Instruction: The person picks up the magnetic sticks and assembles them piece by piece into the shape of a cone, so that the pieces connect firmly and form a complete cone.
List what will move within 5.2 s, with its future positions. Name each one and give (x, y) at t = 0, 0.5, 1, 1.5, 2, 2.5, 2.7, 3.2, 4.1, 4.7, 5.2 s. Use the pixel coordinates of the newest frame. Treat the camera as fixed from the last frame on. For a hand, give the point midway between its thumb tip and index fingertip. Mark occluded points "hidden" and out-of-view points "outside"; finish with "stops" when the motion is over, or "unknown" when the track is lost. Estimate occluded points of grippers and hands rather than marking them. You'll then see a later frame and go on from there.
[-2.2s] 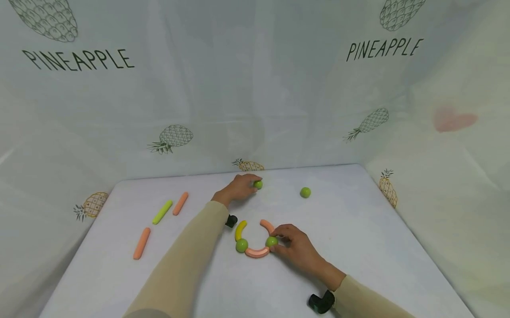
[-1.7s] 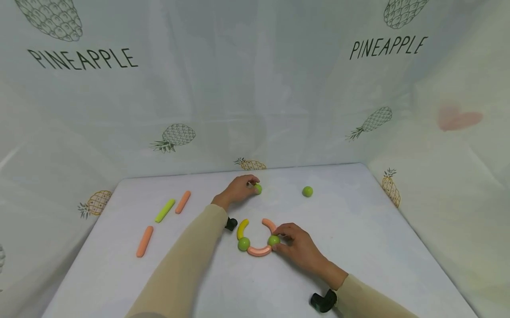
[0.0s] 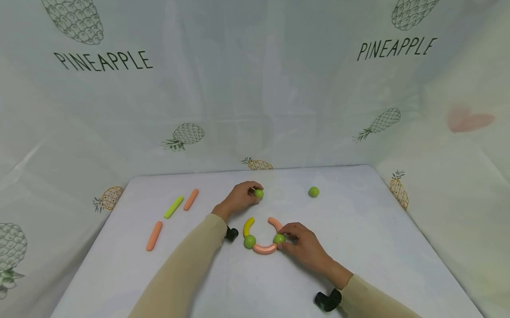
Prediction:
green magnetic ball: (259, 193) (258, 196) (258, 211) (258, 216) (258, 218) (260, 219) (261, 220) (259, 218) (256, 216) (253, 217) (249, 219)
left hand: (263, 197) (262, 199) (262, 213) (262, 220) (262, 221) (263, 222) (264, 222) (263, 220) (260, 218) (256, 218) (252, 219)
right hand: (279, 243) (280, 243) (279, 243) (279, 243) (279, 241) (278, 229) (278, 228) (276, 226) (276, 237) (278, 230) (279, 225)

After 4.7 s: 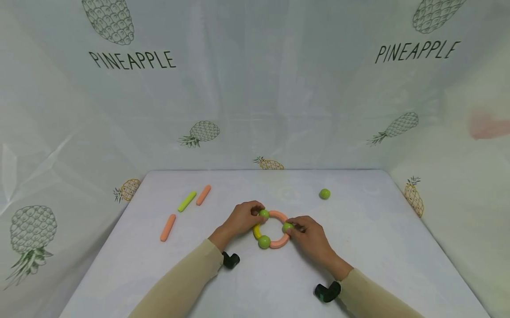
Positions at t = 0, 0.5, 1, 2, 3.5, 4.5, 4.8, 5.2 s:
straight pink magnetic stick: (203, 195) (203, 195) (203, 195) (206, 193) (219, 199) (245, 200) (253, 202) (257, 204)
left hand: (267, 217) (263, 217) (249, 207) (204, 197) (218, 202) (246, 203) (254, 205) (259, 209)

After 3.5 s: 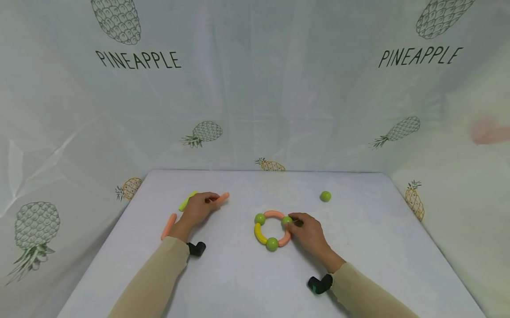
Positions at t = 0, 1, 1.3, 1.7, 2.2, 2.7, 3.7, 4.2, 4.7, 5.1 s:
green magnetic ball: (260, 218) (260, 218) (260, 218) (260, 218) (262, 220) (264, 217) (272, 213) stops
straight pink magnetic stick: (221, 200) (247, 200) (254, 203) (258, 205) (261, 206) (265, 204) (276, 202) stops
left hand: (219, 203) (248, 204) (256, 206) (261, 209) (265, 216) (264, 214) (261, 234) (247, 225) (195, 218) (166, 227)
right hand: (290, 223) (290, 223) (290, 223) (290, 223) (289, 223) (289, 227) (284, 237) stops

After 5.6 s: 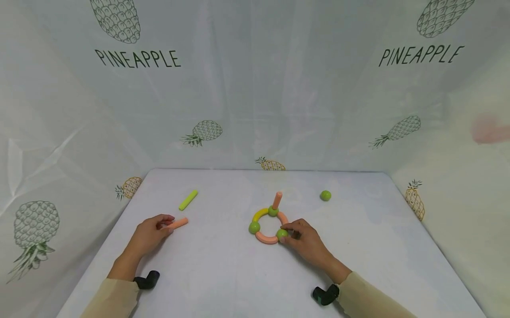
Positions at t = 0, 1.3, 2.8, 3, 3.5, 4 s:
straight pink magnetic stick: (176, 224) (190, 212) (254, 216) stops
left hand: (170, 229) (187, 215) (256, 219) (257, 221) stops

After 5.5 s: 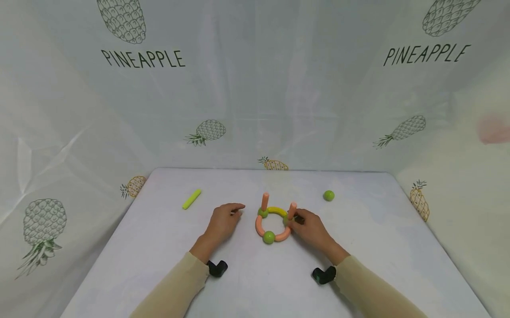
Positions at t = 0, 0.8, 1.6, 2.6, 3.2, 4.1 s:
straight lime green magnetic stick: (192, 199) (194, 196) (196, 201) (202, 191) (220, 195) (265, 219)
left hand: (243, 211) (193, 196) (193, 203) (198, 196) (219, 199) (267, 226)

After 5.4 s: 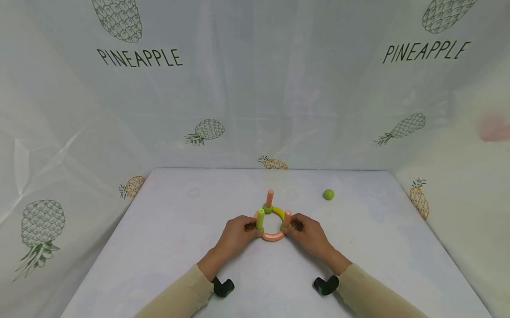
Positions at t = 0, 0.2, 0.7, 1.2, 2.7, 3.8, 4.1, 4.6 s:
green magnetic ball: (328, 194) (328, 194) (328, 194) (328, 194) (324, 196) (324, 194) (323, 192) (308, 188)
right hand: (287, 230) (287, 230) (286, 230) (293, 227) (327, 194) (328, 195) (326, 193) (310, 189)

